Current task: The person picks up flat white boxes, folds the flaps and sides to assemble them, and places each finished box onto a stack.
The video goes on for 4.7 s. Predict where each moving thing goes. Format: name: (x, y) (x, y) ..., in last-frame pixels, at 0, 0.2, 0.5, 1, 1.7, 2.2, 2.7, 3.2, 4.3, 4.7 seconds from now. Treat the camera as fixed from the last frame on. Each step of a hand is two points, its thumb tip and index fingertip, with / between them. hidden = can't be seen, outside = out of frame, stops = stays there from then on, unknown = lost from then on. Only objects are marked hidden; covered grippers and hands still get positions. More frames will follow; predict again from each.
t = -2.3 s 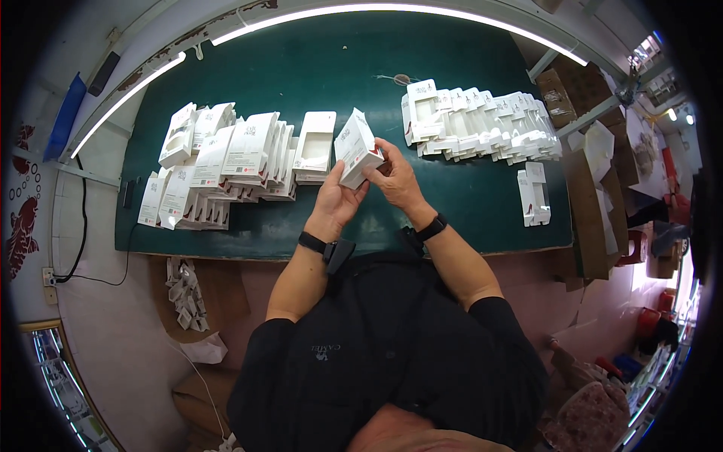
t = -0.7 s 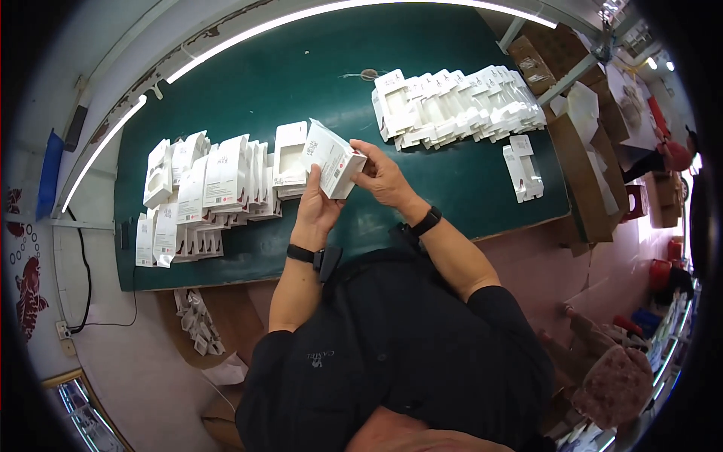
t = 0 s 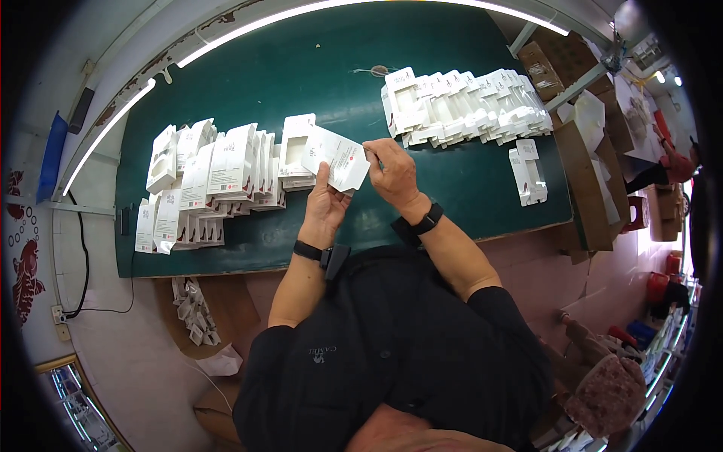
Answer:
white windowed cardboard box: (336, 158) (338, 158) (335, 158) (332, 155) (332, 163) (344, 160) (387, 145) (363, 156) (526, 180) (527, 174)
left hand: (322, 163)/(338, 162) (324, 162)/(339, 162) (320, 164)/(335, 160) (316, 163)/(329, 158) (318, 166)/(320, 157) (321, 169)/(322, 156) (327, 170)/(334, 165) (356, 173)/(358, 162) (333, 188)/(341, 186) (318, 190)/(321, 188)
right hand: (365, 158)/(369, 141) (366, 156)/(370, 141) (350, 176)/(351, 160) (344, 176)/(346, 160) (363, 176)/(354, 171) (368, 175)/(362, 172) (400, 169)/(395, 164) (398, 186)/(393, 169) (525, 200)/(533, 199) (531, 195)/(542, 202)

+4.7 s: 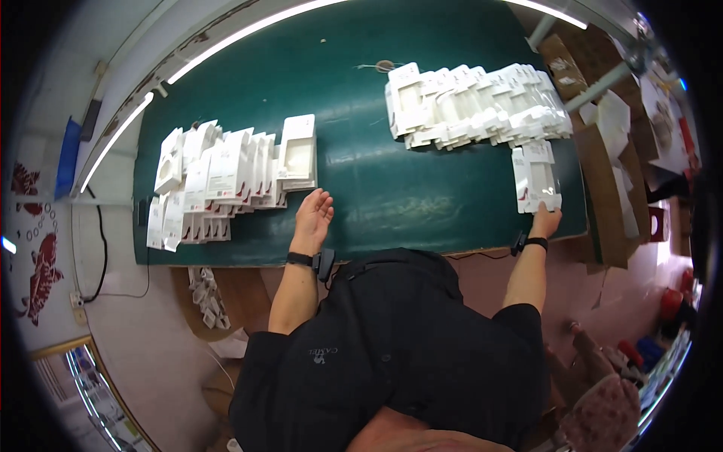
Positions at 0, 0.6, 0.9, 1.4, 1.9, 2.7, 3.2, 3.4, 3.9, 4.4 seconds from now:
white windowed cardboard box: (298, 148) (290, 148) (291, 149) (294, 155) (319, 159) (318, 173) (318, 173) (319, 178) (317, 173) (314, 171)
left hand: (314, 193)/(319, 191) (312, 170)/(284, 160) (314, 172)/(282, 158) (319, 179)/(287, 161) (340, 178)/(332, 160) (308, 168)/(334, 158) (310, 170)/(335, 163) (307, 170)/(329, 161) (312, 170)/(326, 159) (305, 171)/(319, 157)
right hand: (542, 200)/(554, 207) (520, 193)/(521, 194) (495, 193)/(494, 191) (437, 181)/(436, 178) (336, 191)/(347, 155) (338, 193)/(341, 162) (341, 194)/(348, 165) (349, 194)/(344, 171) (343, 192)/(350, 154) (346, 186)/(347, 153)

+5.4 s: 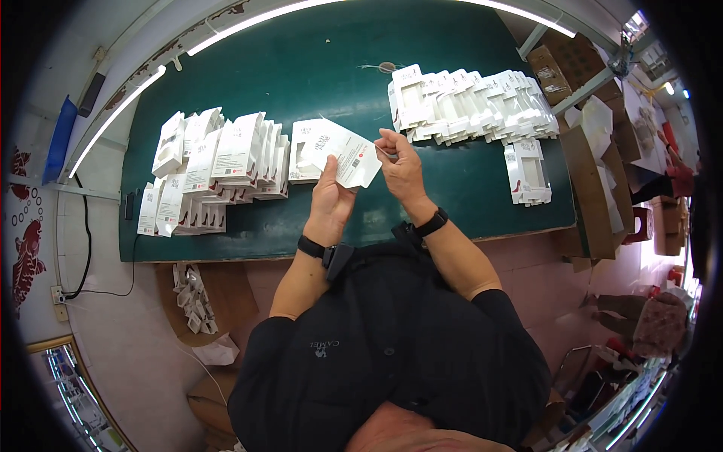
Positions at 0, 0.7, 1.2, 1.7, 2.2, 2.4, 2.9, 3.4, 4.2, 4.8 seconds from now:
white windowed cardboard box: (342, 154) (337, 149) (335, 152) (346, 155) (357, 146) (350, 158) (386, 162) (509, 177) (518, 180) (523, 182)
left hand: (330, 157)/(340, 148) (321, 153)/(335, 144) (320, 156)/(330, 149) (327, 158)/(330, 149) (331, 163)/(339, 158) (344, 163)/(350, 154) (366, 173)/(372, 164) (350, 171)/(357, 170) (342, 179)/(347, 179) (323, 179)/(327, 179)
right hand: (377, 153)/(380, 134) (347, 178)/(356, 151) (355, 180)/(348, 168) (376, 176)/(369, 169) (389, 176)/(382, 163) (385, 188)/(377, 173) (418, 185)/(418, 173) (516, 205)/(519, 197) (527, 207)/(534, 209) (530, 200)/(543, 202)

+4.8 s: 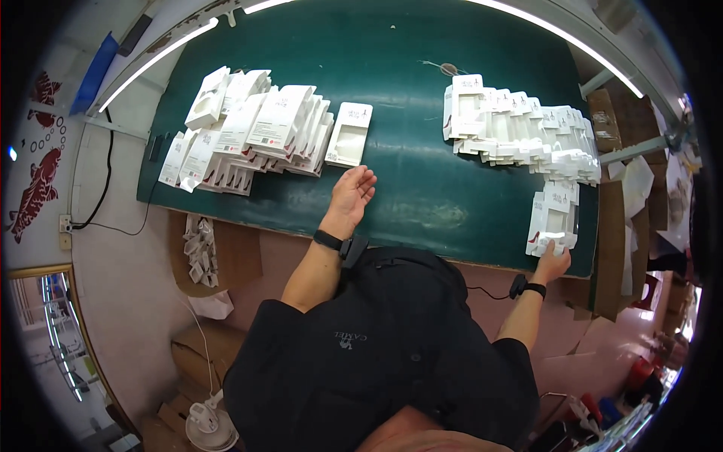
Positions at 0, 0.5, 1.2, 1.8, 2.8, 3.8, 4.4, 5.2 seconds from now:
white windowed cardboard box: (349, 134) (349, 135) (355, 134) (401, 142) (373, 146) (377, 152) (386, 146) (384, 151)
left hand: (360, 169)/(364, 170) (347, 164)/(336, 152) (370, 167)/(351, 159) (396, 186)/(375, 159) (355, 149)/(378, 143) (361, 148)/(379, 144) (366, 153)/(383, 144) (366, 156)/(381, 147)
right hand: (554, 241)/(566, 247) (531, 216)/(538, 213) (484, 201)/(486, 197) (399, 177)/(409, 157) (383, 174)/(392, 149) (392, 181)/(394, 154) (398, 172)/(410, 142) (408, 166)/(418, 142)

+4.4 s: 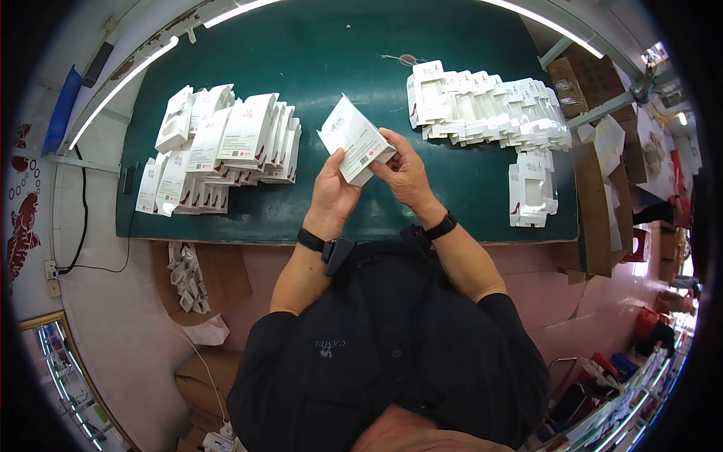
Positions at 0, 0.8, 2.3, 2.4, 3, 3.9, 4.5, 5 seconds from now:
white windowed cardboard box: (356, 140) (355, 146) (344, 144) (348, 143) (352, 154) (389, 160) (528, 190) (531, 182)
left hand: (337, 150)/(352, 139) (337, 153)/(351, 142) (334, 152)/(341, 146) (335, 153)/(338, 147) (323, 150)/(325, 136) (379, 171)/(381, 159) (350, 172)/(358, 170) (344, 177)/(351, 176)
right hand: (371, 164)/(379, 132) (380, 157)/(387, 131) (367, 178)/(364, 161) (373, 181)/(365, 167) (385, 175)/(377, 169) (419, 186)/(421, 171) (529, 215)/(539, 212) (533, 203)/(543, 201)

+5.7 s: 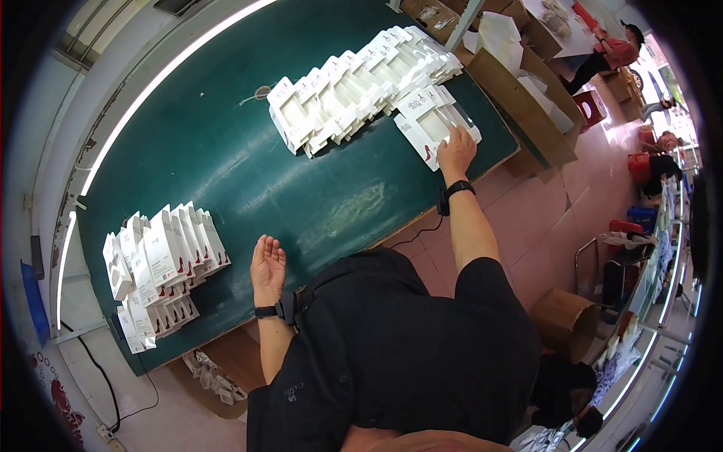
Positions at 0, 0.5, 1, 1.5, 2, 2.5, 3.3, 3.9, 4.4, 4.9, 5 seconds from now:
white windowed cardboard box: (163, 247) (163, 247) (163, 247) (160, 255) (224, 211) (238, 220) (246, 257) (266, 257) (265, 258) (246, 274) (244, 280)
left hand: (259, 241)/(264, 237) (227, 250)/(230, 246) (193, 260)/(160, 264) (182, 270)/(158, 270) (246, 249)/(220, 242) (250, 270)/(218, 261) (247, 284)/(245, 271) (270, 285)/(266, 273) (264, 283)/(258, 274) (249, 301)/(239, 294) (249, 305)/(237, 299)
right hand: (445, 141)/(451, 128) (422, 145)/(424, 134) (354, 178)/(350, 169) (330, 194)/(326, 187) (256, 238)/(249, 222) (256, 242)/(249, 225) (266, 276)/(261, 256) (289, 271)/(281, 253) (337, 309)/(333, 297) stops

